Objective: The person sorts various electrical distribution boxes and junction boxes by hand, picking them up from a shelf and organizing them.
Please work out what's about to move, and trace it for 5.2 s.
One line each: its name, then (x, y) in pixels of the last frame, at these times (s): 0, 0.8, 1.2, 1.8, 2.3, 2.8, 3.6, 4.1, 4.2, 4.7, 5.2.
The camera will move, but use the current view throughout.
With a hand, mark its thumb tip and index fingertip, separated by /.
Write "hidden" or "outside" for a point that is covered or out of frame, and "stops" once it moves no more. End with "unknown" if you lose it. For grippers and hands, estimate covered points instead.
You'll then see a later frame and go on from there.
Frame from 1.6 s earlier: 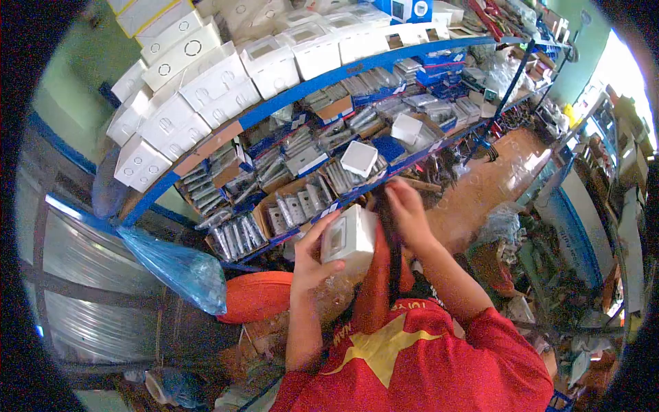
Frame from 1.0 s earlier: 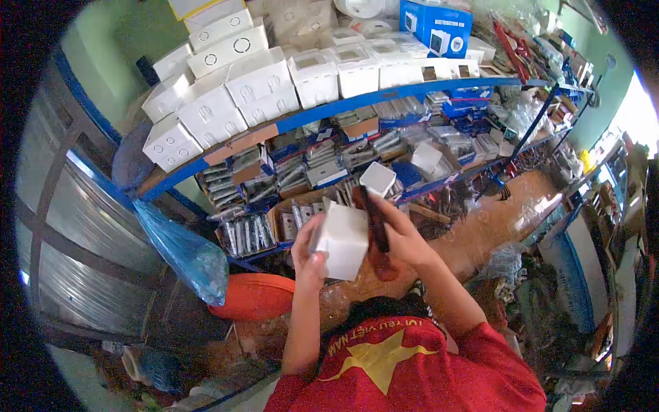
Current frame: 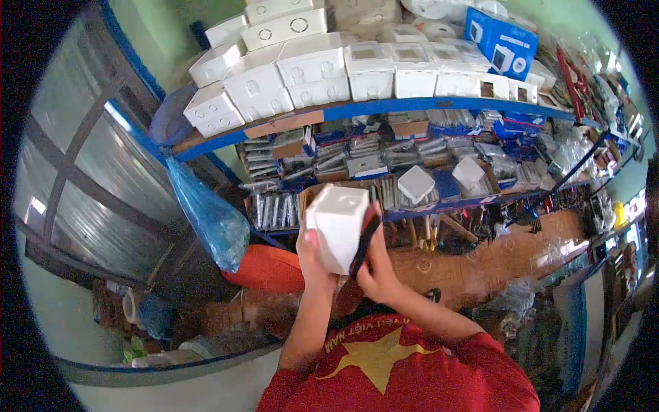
white plastic distribution box: (339, 228) (359, 225) (404, 204) (437, 127) (386, 1) (363, 40) (371, 37) (377, 36) stops
white plastic distribution box: (404, 34) (404, 34) (404, 34) (404, 34) (404, 34) (404, 34) (408, 31) outside outside (403, 118) (362, 164)
red cloth with black edge: (364, 245) (380, 255) (429, 233) (469, 208) (505, 212) (514, 220) (527, 223) (518, 208) (529, 192) (450, 155) (428, 191)
left hand: (307, 230)/(322, 210) (342, 233)/(334, 214) (423, 235)/(362, 206) (467, 146)/(394, 128) outside (387, 25)/(353, 25) (424, 24)/(397, 6) outside outside (388, 132)/(419, 120) (323, 170)/(359, 148)
right hand: (352, 264)/(364, 218) (372, 261)/(388, 228) (431, 220)/(414, 212) (472, 197)/(476, 206) (515, 200)/(516, 208) (526, 208)/(524, 211) (538, 207)/(532, 209) (532, 207)/(524, 197) (545, 196)/(535, 180) (430, 165)/(469, 107) (447, 181)/(446, 160)

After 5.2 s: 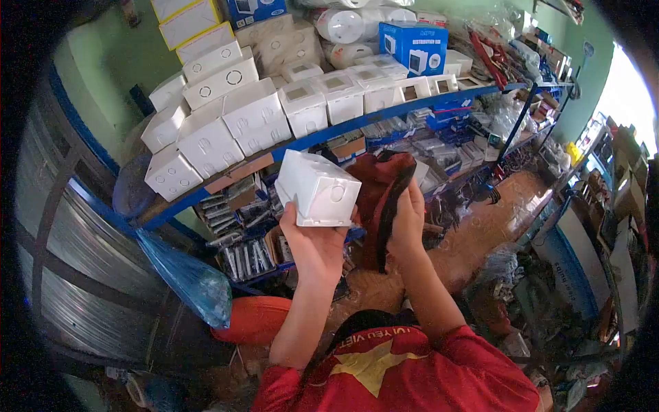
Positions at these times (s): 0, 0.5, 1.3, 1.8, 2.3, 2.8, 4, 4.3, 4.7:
white plastic distribution box: (318, 190) (333, 212) (333, 223) (346, 230) (352, 238) (355, 240) (340, 231) (336, 232) (358, 232)
red cloth with black edge: (380, 196) (380, 223) (376, 249) (389, 257) (418, 264) (402, 285) (391, 278) (381, 281) (408, 271)
left hand: (287, 203)/(312, 177) (306, 224)/(326, 200) (314, 238)/(333, 208) (316, 245)/(341, 216) (323, 253)/(346, 226) (335, 258)/(354, 230) (317, 246)/(335, 219) (312, 245)/(332, 219) (329, 241)/(353, 220)
right hand: (393, 182)/(388, 165) (389, 202)/(390, 194) (370, 241)/(380, 207) (388, 252)/(392, 216) (408, 265)/(419, 247) (382, 279)/(394, 268) (371, 269)/(375, 262) (366, 271)/(370, 262) (399, 253)/(406, 244)

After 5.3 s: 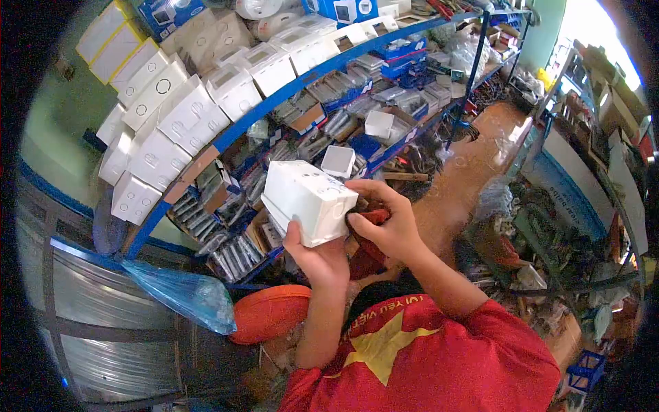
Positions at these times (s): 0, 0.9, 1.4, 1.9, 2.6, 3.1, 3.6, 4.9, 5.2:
white plastic distribution box: (309, 202) (298, 200) (290, 203) (290, 202) (312, 204) (312, 210) (298, 205) (322, 233) (339, 230)
red cloth with black edge: (369, 235) (364, 221) (350, 234) (354, 221) (371, 218) (359, 237) (359, 254) (382, 214) (401, 183)
left hand: (288, 222)/(301, 193) (278, 214)/(293, 189) (269, 218)/(286, 192) (270, 219)/(288, 192) (286, 222)/(304, 193) (289, 227)/(304, 196) (292, 229)/(271, 204) (322, 272)/(291, 215) (338, 265)/(313, 214)
right hand: (353, 212)/(350, 186) (340, 222)/(348, 210) (333, 227)/(341, 217) (332, 217)/(339, 208) (350, 221)/(350, 189) (339, 232)/(333, 199) (353, 213)/(343, 201) (372, 155)/(361, 157) (423, 115)/(412, 101)

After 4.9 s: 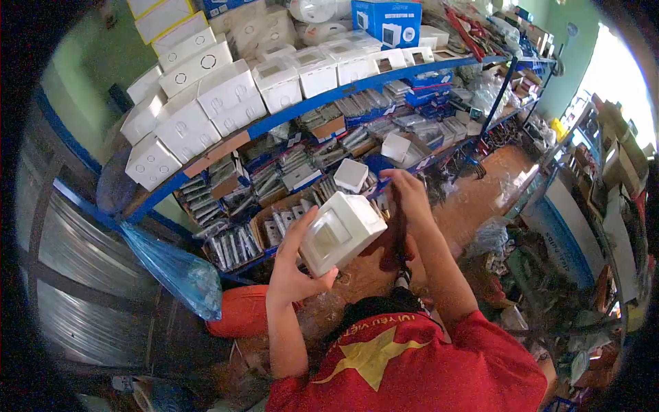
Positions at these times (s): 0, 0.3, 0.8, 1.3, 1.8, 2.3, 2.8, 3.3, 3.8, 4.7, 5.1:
white plastic distribution box: (342, 233) (355, 234) (357, 246) (362, 255) (357, 264) (355, 262) (345, 254) (344, 256) (347, 258) (355, 232) (354, 244)
red cloth with black edge: (392, 229) (423, 199) (383, 214) (406, 243) (412, 259) (403, 241) (386, 226) (405, 235) (396, 243) (387, 229) (357, 220)
left hand: (334, 269)/(316, 211) (347, 267)/(335, 215) (352, 273)/(344, 227) (347, 280)/(350, 238) (339, 292)/(332, 237) (341, 287)/(331, 235) (332, 281)/(319, 232) (325, 283)/(312, 233) (332, 282)/(325, 234) (363, 253)/(332, 218) (361, 254)/(328, 226)
right hand: (394, 173)/(382, 173) (452, 144)/(445, 131) (381, 213)/(375, 186) (394, 236)/(395, 218) (406, 271)/(401, 259) (393, 254)/(390, 238) (379, 229)/(384, 214) (392, 240)/(387, 225) (382, 254)/(380, 243) (376, 224)/(383, 207) (367, 220)/(363, 196)

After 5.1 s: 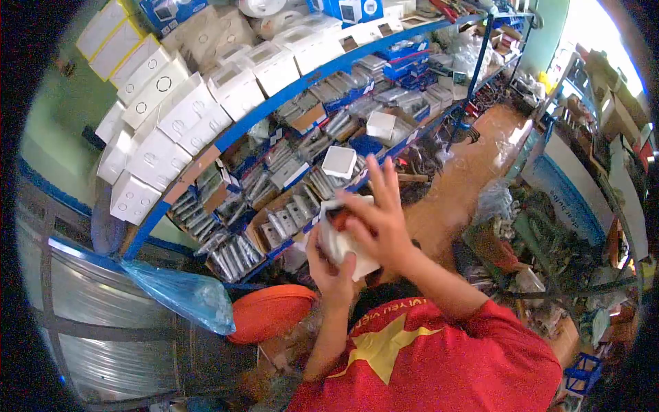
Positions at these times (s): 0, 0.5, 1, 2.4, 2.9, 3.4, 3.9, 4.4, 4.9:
white plastic distribution box: (345, 242) (331, 219) (328, 252) (305, 232) (325, 243) (318, 244) (314, 250) (326, 237) (327, 222)
red cloth with black edge: (341, 219) (350, 260) (349, 233) (304, 238) (350, 231) (351, 243) (346, 242) (369, 226) (362, 216)
left hand: (353, 253)/(315, 227) (313, 245)/(301, 221) (309, 263)/(317, 225) (296, 239)/(295, 221) (324, 246)/(313, 228) (301, 241)/(316, 221) (283, 247)/(304, 219) (302, 230)/(323, 212) (328, 233)/(301, 207)
right hand: (352, 217)/(342, 193) (343, 269)/(344, 255) (338, 236)/(335, 225) (322, 266)/(308, 246) (320, 200)/(327, 182) (331, 227)/(341, 199) (340, 245)/(342, 214) (356, 216)/(366, 192) (350, 229)/(354, 196)

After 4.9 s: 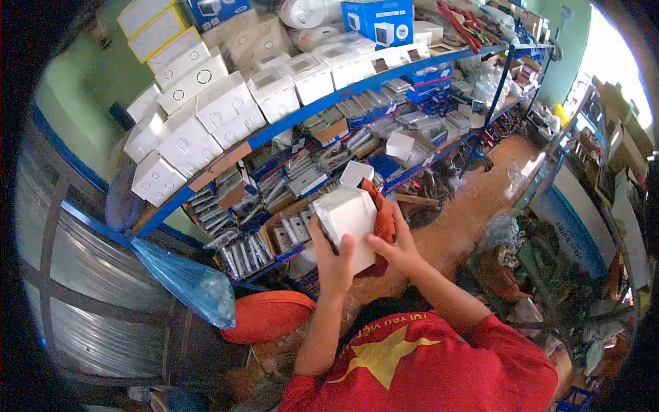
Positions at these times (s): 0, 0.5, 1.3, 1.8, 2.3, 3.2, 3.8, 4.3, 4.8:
white plastic distribution box: (273, 61) (273, 61) (273, 61) (273, 61) (273, 61) (273, 61) (274, 58) (260, 70) (260, 69)
white plastic distribution box: (347, 227) (332, 234) (354, 204) (389, 131) (289, 21) (300, 43) stops
red cloth with black edge: (380, 225) (356, 206) (393, 218) (426, 165) (452, 143) (441, 156) stops
left hand: (349, 234)/(324, 210) (326, 236)/(322, 220) (323, 214)/(319, 189) (397, 143)/(347, 124) (299, 13)/(269, 28) (258, 52)/(250, 56) (271, 47)/(280, 40) (245, 77)/(245, 74) (241, 78)/(240, 77)
right hand: (368, 235)/(374, 206) (356, 236)/(358, 198) (381, 248)/(386, 197) (418, 176)/(410, 155) (454, 140)/(449, 133) (442, 148)/(439, 143) stops

